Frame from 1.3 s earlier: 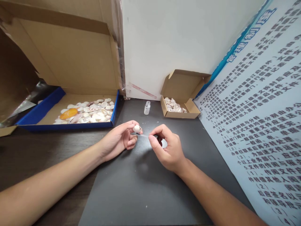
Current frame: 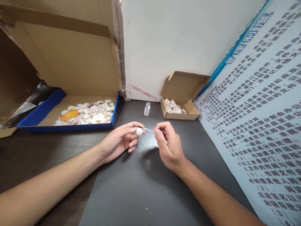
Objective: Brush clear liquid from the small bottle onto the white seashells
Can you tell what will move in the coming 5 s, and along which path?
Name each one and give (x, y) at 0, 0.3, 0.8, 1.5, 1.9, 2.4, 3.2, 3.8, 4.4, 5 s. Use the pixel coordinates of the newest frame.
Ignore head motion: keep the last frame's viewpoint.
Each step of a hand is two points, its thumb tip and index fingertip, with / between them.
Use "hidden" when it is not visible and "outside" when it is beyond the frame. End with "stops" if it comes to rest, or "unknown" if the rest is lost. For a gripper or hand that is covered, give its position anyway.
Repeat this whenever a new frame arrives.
black bottle cap with brush: (152, 131) (154, 134) (155, 134) (153, 137) (155, 136) (153, 135) (152, 136) (151, 137) (149, 140) (148, 139)
left hand: (140, 129)/(144, 128) (138, 128)/(140, 125) (138, 128)/(139, 124) (138, 128)/(138, 124) (138, 127)/(140, 124) (140, 127)/(139, 127) stops
right hand: (156, 131)/(156, 134) (150, 136)/(153, 133) (150, 136)/(153, 133) (149, 139)/(152, 135) (149, 139)/(154, 134) (148, 139)/(153, 136) (149, 139)/(152, 135) (148, 141)/(149, 138) (146, 143)/(146, 142) (147, 141)/(145, 138)

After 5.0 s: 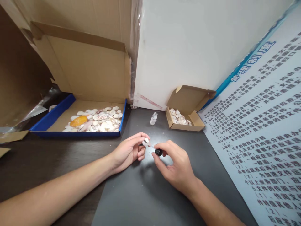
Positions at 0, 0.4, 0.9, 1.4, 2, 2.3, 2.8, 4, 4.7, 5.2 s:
black bottle cap with brush: (157, 151) (159, 150) (158, 156) (159, 152) (158, 150) (159, 148) (159, 146) (154, 150) (155, 159) (154, 157)
left hand: (146, 139)/(147, 140) (146, 139)/(148, 140) (147, 139)/(148, 140) (146, 136)/(146, 140) (146, 138)/(145, 142) (145, 139)/(145, 140) (144, 139)/(149, 138) (144, 139)/(148, 140) (143, 145)/(148, 140) (143, 147)/(146, 141)
right hand: (156, 154)/(154, 151) (156, 153)/(156, 149) (154, 157)/(156, 154) (155, 154)/(157, 151) (156, 152)/(155, 148) (157, 151)/(154, 147) (159, 151)/(155, 146) (155, 158)/(148, 156) stops

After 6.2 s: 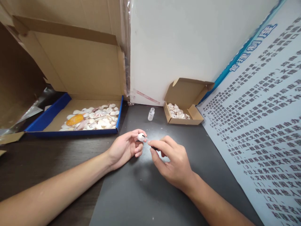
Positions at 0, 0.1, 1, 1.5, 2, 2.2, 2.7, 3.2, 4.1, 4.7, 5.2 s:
small white seashell: (141, 137) (141, 137) (144, 142) (143, 140) (145, 141) (145, 142) (146, 143) (146, 142) (144, 141) stops
black bottle cap with brush: (153, 148) (153, 150) (159, 140) (160, 144) (157, 144) (158, 147) (156, 150) (155, 149) (157, 143) (154, 147) (155, 147)
left hand: (141, 136)/(145, 136) (141, 136)/(144, 137) (146, 146)/(148, 141) (147, 140)/(145, 139) (150, 143)/(147, 139) (149, 145)/(147, 140) (149, 147)/(148, 142) (147, 148)/(151, 142) (147, 147)/(150, 141) (147, 145)/(148, 139) (147, 145)/(147, 139)
right hand: (154, 150)/(147, 146) (153, 151)/(146, 149) (159, 143)/(155, 139) (159, 146)/(156, 143) (157, 147)/(153, 143) (157, 147)/(153, 147) (155, 151)/(150, 150) (154, 150)/(149, 149) (156, 144)/(152, 142) (154, 148)/(149, 146) (154, 148)/(149, 145)

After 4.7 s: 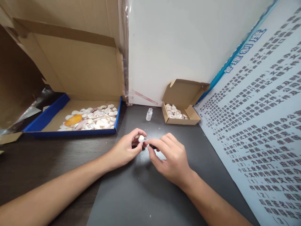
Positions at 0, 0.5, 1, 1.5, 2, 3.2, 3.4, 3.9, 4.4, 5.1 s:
black bottle cap with brush: (152, 146) (152, 146) (154, 147) (155, 145) (156, 143) (158, 145) (158, 141) (158, 144) (157, 139) (157, 139)
left hand: (145, 144)/(146, 138) (145, 145)/(145, 139) (147, 144)/(146, 140) (146, 142)/(146, 138) (146, 143)/(146, 139) (146, 143)/(146, 140) (147, 142)/(145, 141) (147, 146)/(141, 143) (147, 145)/(144, 141) (147, 144)/(147, 136)
right hand: (152, 147)/(147, 145) (151, 147)/(147, 144) (153, 147)/(150, 146) (154, 145)/(151, 146) (155, 144)/(151, 144) (156, 144)/(154, 146) (156, 143)/(154, 142) (156, 145)/(153, 145) (157, 141)/(153, 138) (156, 141)/(153, 139)

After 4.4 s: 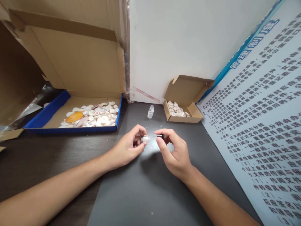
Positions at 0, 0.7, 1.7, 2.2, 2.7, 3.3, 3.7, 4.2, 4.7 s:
black bottle cap with brush: (159, 136) (159, 137) (157, 139) (160, 141) (160, 141) stops
right hand: (159, 139)/(155, 135) (158, 139)/(155, 136) (153, 142)/(159, 141) (155, 141)/(163, 145) (155, 142)/(164, 147) (156, 141)/(166, 146) (155, 143)/(163, 145) (155, 142)/(165, 147) (157, 141)/(167, 146)

